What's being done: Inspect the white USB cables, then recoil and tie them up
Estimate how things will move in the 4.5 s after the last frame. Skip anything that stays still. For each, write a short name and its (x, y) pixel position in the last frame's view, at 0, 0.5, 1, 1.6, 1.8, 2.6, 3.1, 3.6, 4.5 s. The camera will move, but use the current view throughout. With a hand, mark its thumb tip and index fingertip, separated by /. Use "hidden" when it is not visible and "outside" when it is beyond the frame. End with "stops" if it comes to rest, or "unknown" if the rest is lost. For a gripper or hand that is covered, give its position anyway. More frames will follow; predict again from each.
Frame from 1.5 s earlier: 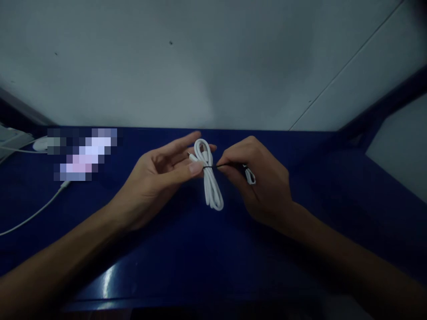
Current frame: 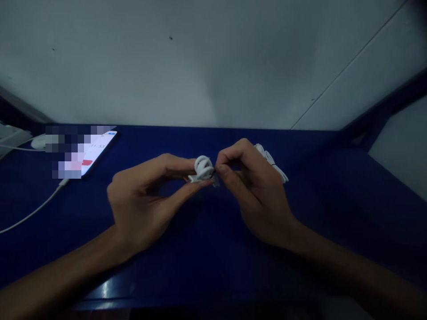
coiled white USB cable with black twist tie: (205, 170) (210, 180) (204, 176) (200, 160) (202, 161) (205, 169) (207, 182) (203, 162) (206, 168)
left hand: (202, 182)/(208, 166) (199, 205)/(214, 188) unknown
right hand: (216, 166)/(216, 175) (207, 171)/(217, 184) (218, 160)/(212, 172) (222, 165)/(209, 167) (221, 171)/(208, 173) (215, 176)/(226, 183) (214, 172)/(227, 180) (217, 167)/(221, 163) (215, 164)/(218, 169)

